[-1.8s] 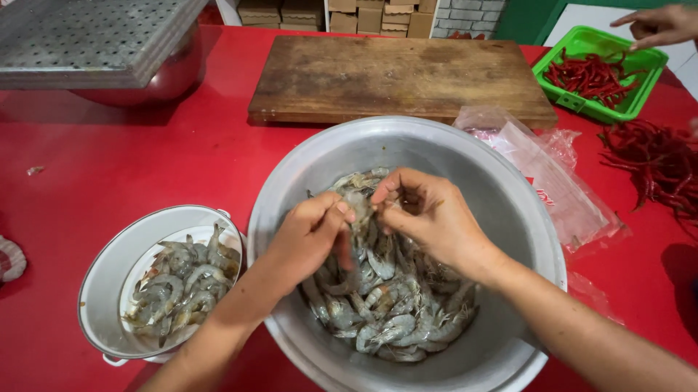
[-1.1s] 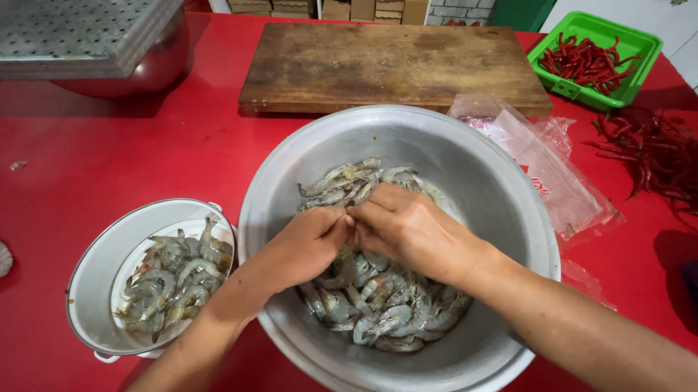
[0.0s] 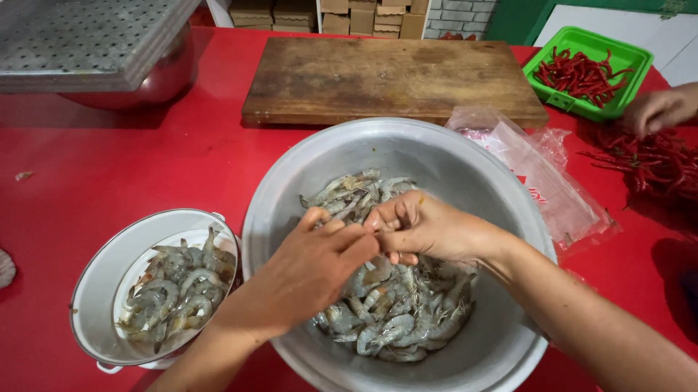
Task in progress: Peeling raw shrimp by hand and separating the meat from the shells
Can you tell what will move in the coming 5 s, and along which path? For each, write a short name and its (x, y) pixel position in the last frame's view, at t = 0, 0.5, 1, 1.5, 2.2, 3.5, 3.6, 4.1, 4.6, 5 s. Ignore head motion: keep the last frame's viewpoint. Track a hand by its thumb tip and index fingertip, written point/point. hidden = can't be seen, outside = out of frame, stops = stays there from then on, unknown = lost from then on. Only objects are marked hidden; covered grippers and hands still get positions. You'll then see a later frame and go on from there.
raw grey shrimp: (373, 238) (392, 246) (391, 245) (369, 238) (268, 204) (108, 320) hidden hidden hidden hidden
left hand: (354, 261)/(376, 251) (358, 243)/(364, 249) (345, 239)/(364, 234) (337, 238)/(354, 233) (245, 203)/(255, 229) (130, 288)/(133, 286) (157, 282)/(160, 275) (319, 223)/(317, 220) (320, 204)/(319, 206) (330, 211)/(325, 216)
right hand: (371, 243)/(368, 247) (383, 232)/(376, 235) (376, 230)/(374, 223) (380, 225)/(375, 226) (382, 242)/(381, 239) (551, 239)/(542, 222) (552, 244)/(542, 219) (598, 240)/(583, 225) (353, 216)/(351, 217) (349, 209)/(357, 209)

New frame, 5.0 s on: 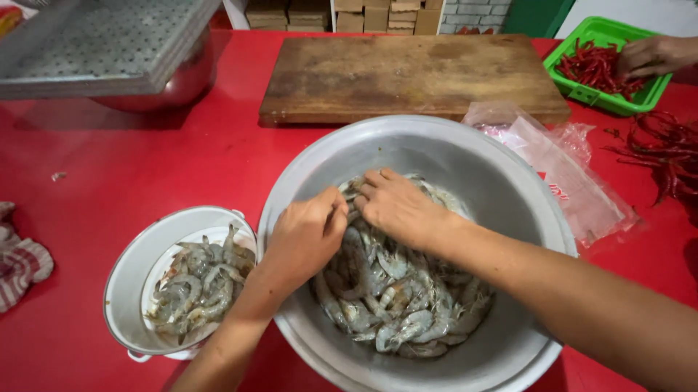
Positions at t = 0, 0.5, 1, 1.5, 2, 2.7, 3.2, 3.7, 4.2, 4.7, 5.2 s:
raw grey shrimp: hidden hidden (359, 208) (356, 211) (362, 220) (370, 219) (366, 220) (361, 223) (363, 218) (357, 222) (353, 218)
left hand: (344, 210)/(339, 215) (350, 201)/(353, 220) (347, 207)/(358, 212) (324, 205)/(325, 199) (370, 231)/(360, 219) (353, 218)/(367, 226) (371, 214)/(360, 232) (375, 229)/(367, 221) (361, 221)/(360, 212) (375, 231)/(362, 215) (369, 228)/(360, 219)
right hand: (363, 208)/(371, 208) (347, 222)/(370, 217) (376, 222)/(366, 194) (375, 221)/(378, 212) (377, 224)/(378, 218) (385, 211)/(381, 192) (381, 221)/(370, 212) (380, 235)/(376, 219) (380, 217)/(380, 219) (377, 232)/(384, 220) (379, 224)/(380, 216)

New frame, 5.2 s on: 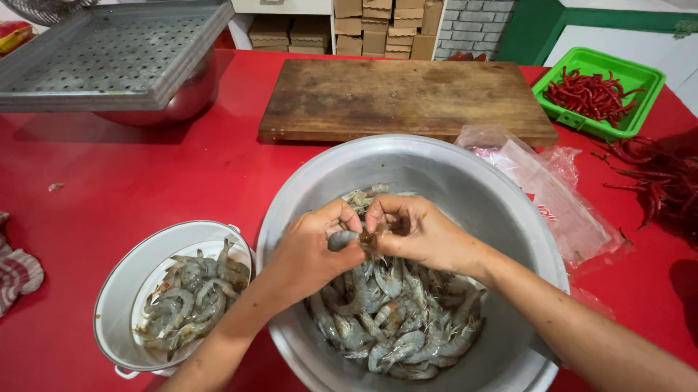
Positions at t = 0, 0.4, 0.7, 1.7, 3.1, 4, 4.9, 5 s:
shrimp head and shell scrap: hidden hidden hidden hidden hidden hidden (596, 298) (581, 265)
left hand: (360, 248)/(352, 238) (359, 247)/(352, 236) (359, 248)/(351, 237) (361, 251)/(350, 239) (361, 256)/(351, 241) (348, 234)/(342, 227) (332, 250)/(347, 235) (332, 252)/(348, 236)
right hand: (370, 244)/(372, 236) (372, 244)/(373, 235) (371, 245)/(373, 235) (378, 238)/(373, 222) (374, 240)/(380, 237) (434, 252)/(439, 252) (606, 300)/(597, 280) (581, 280)/(577, 269)

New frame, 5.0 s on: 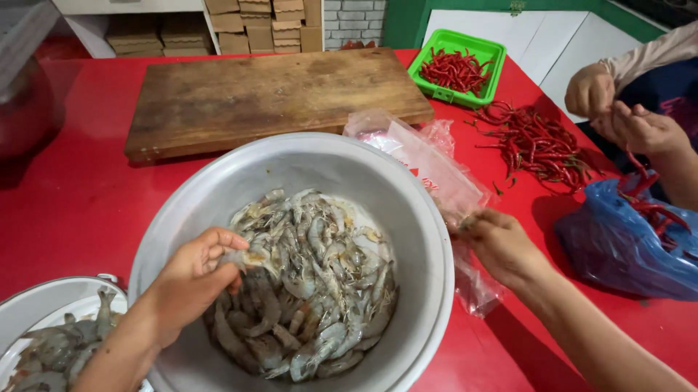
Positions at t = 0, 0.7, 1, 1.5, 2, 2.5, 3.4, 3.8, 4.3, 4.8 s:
raw grey shrimp: (244, 258) (260, 252) (259, 251) (242, 247) (248, 256) (251, 250) (253, 254) (250, 249) (250, 244) (244, 238)
left hand: (231, 272)/(248, 250) (261, 261)/(244, 282) (248, 267)/(248, 279) (254, 259)/(257, 270) (254, 262)/(248, 279) (257, 251)/(244, 273) (259, 262)/(252, 276) (251, 253)/(252, 268) (243, 250)/(257, 258) (234, 242)/(226, 223)
right hand: (469, 235)/(464, 227) (486, 238)/(469, 221) (490, 202)/(477, 188) (258, 259)/(260, 246) (267, 264)/(270, 259) (260, 246)/(263, 244) (260, 258)/(270, 258) (264, 249)/(262, 245) (265, 240)/(259, 235) (260, 237)/(253, 230)

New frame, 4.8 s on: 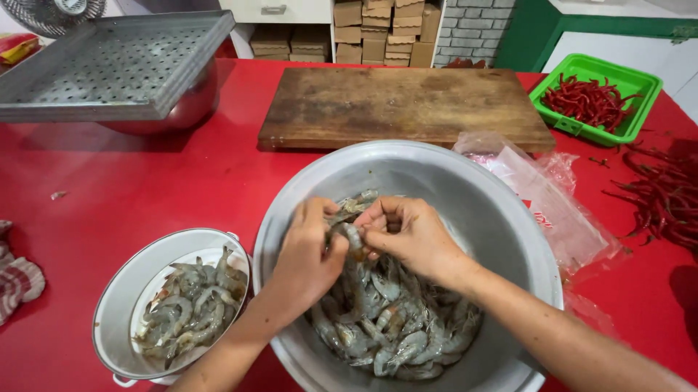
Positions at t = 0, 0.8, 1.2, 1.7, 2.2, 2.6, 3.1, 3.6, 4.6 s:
left hand: (341, 235)/(337, 216) (353, 251)/(348, 246) (349, 249)/(346, 250) (355, 241)/(340, 258) (350, 238)/(335, 279) (343, 234)/(344, 279) (356, 246)/(350, 278) (351, 240)/(353, 273) (348, 238)/(351, 273)
right hand: (363, 236)/(357, 228) (365, 235)/(359, 225) (362, 241)/(356, 234) (360, 245)/(355, 236) (366, 238)/(364, 229) (379, 219)/(368, 217) (356, 242)/(359, 238) (369, 238)/(359, 237) (369, 242)/(359, 238)

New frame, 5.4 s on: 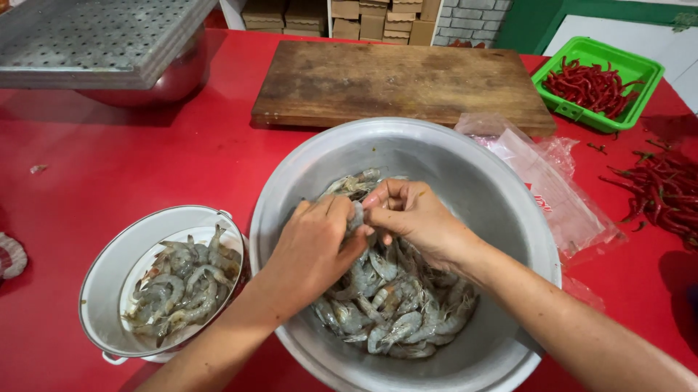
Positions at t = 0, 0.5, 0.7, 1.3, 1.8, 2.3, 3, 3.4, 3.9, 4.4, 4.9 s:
raw grey shrimp: (357, 216) (355, 213) (353, 210) (349, 212) (346, 203) (346, 201) (336, 195) (343, 207) (344, 216) (345, 215) (319, 205)
left hand: (367, 235)/(352, 223) (357, 232)/(347, 224) (351, 228)/(342, 227) (345, 207)/(340, 230) (338, 211)/(344, 238) (343, 208)/(346, 221) (350, 214)/(340, 191) (355, 220)/(352, 209) (349, 221)/(350, 219) (352, 226)/(351, 230) (335, 209)/(341, 203)
right hand: (363, 218)/(364, 210) (361, 221)/(362, 211) (356, 222)/(361, 211) (360, 222)/(361, 211) (370, 205)/(361, 203) (360, 204)/(364, 207) (356, 208)/(358, 204) (354, 211)/(360, 208) (356, 218)/(371, 218) (361, 211)/(367, 219) (428, 140)/(421, 144)

